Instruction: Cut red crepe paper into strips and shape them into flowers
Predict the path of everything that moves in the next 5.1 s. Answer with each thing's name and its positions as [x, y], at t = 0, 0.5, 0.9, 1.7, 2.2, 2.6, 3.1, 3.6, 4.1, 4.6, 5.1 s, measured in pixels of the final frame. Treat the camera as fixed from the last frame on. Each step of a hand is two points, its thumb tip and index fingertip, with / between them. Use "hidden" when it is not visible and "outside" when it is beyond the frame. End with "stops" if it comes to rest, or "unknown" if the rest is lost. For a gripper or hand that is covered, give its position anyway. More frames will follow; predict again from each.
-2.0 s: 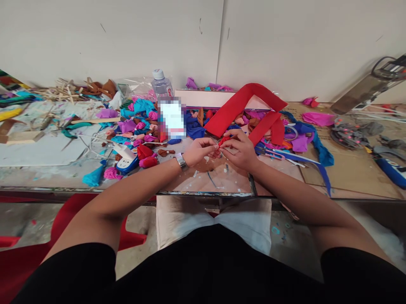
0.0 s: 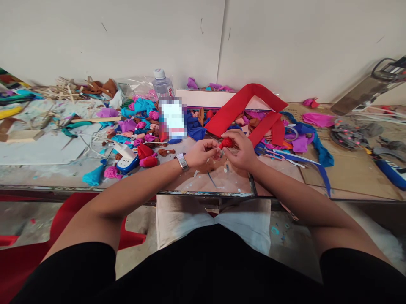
left hand: [223, 149]/[220, 151] [222, 151]/[218, 155] [221, 150]/[217, 154] [219, 149]/[219, 153] [222, 146]/[217, 153] [219, 147]/[216, 152] [218, 146]/[216, 149] [218, 145]/[216, 148] [218, 146]/[217, 149] [219, 146]/[216, 150] [220, 140]/[216, 150]

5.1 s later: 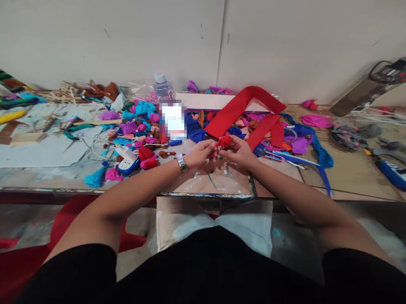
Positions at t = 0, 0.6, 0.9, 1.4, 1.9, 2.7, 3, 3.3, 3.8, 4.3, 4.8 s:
red crepe paper flower: [224, 142] [228, 151] [228, 150] [219, 133] [230, 134] [191, 148] [155, 141] [147, 143] stops
wide red crepe paper sheet: [244, 98] [244, 98] [244, 98] [244, 98] [244, 98] [244, 98] [244, 98] [244, 98] [244, 98] [242, 100] [262, 68]
left hand: [220, 142]/[216, 152] [222, 150]/[216, 158] [223, 153]/[218, 158] [214, 136]/[213, 144] [226, 139]/[223, 147] [194, 177]/[194, 169] [191, 179]/[190, 174] stops
right hand: [219, 154]/[220, 141] [218, 158]/[220, 153] [219, 158]/[221, 152] [219, 152]/[218, 142] [220, 151]/[221, 149] [188, 151]/[187, 144] [155, 145]/[150, 142] [149, 145]/[141, 140] [188, 145]/[185, 141] [272, 109]/[274, 107] [281, 65]/[306, 25]

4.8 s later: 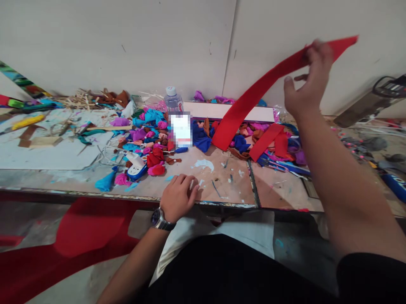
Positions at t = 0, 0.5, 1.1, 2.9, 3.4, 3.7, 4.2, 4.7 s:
wide red crepe paper sheet: [266, 83] [309, 103] [247, 210] [234, 210] [232, 209] [232, 210] [233, 210] [237, 209]
left hand: [197, 187]/[196, 180] [204, 197]/[203, 184] [233, 222]/[234, 217] [237, 226]/[236, 218] [236, 219]/[252, 221] [240, 223]/[254, 224] [241, 226]/[250, 225] [240, 218]/[240, 211]
right hand: [285, 82]/[309, 48] outside [255, 145]/[256, 130] [239, 197]/[236, 199] [242, 197]/[236, 202] [242, 196]/[237, 202] [241, 195]/[238, 196] [260, 189]/[257, 189]

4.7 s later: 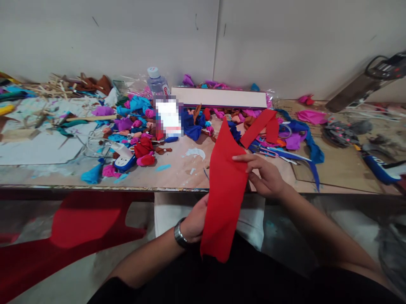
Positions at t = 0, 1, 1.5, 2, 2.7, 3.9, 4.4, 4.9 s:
wide red crepe paper sheet: [225, 193] [225, 147] [222, 149] [223, 146] [225, 139] stops
pink-handled thread snips: [266, 152] [266, 152] [266, 152] [264, 152] [251, 193] [233, 213] [230, 208] [227, 206]
left hand: [228, 201]/[230, 195] [214, 134]/[198, 96] [212, 152]/[210, 136] unknown
right hand: [248, 173]/[245, 174] [264, 109]/[263, 110] [245, 131]/[240, 130] [260, 154]/[259, 150] [252, 191]/[244, 178] [233, 206]/[223, 204] [228, 201]/[222, 200] [226, 200]/[221, 199]

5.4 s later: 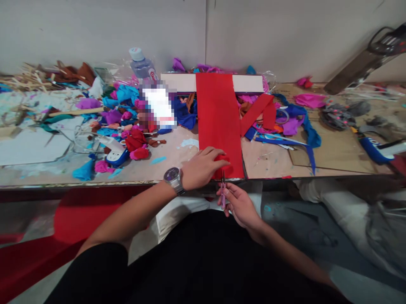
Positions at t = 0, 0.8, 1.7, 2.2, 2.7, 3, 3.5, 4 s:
left hand: [217, 167]/[230, 164] [218, 170]/[224, 176] [224, 172]/[226, 173] [223, 173]/[224, 173] stops
right hand: [221, 188]/[218, 187] [220, 190]/[215, 186] [228, 183]/[219, 188] [231, 179]/[217, 188] [233, 180]/[220, 191] [230, 180]/[223, 193] stops

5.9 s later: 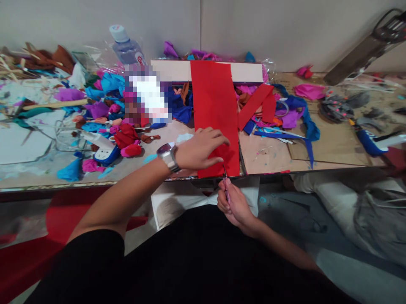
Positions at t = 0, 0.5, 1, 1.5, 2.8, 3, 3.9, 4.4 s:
pink-handled thread snips: [226, 185] [227, 185] [229, 186] [233, 184] [233, 187] [233, 187] [236, 189] [241, 189]
left hand: [224, 162]/[228, 149] [220, 177]/[210, 152] [219, 177]/[217, 161] [220, 176]/[225, 165] [215, 167]/[221, 168] [215, 168]/[221, 169] [216, 174]/[223, 174] [215, 170]/[226, 171]
right hand: [226, 177]/[222, 190] [227, 177]/[222, 190] [229, 177]/[222, 189] [234, 176]/[227, 188] [233, 180]/[229, 192] [234, 180]/[229, 193] [238, 181]/[230, 193] [243, 180]/[234, 193]

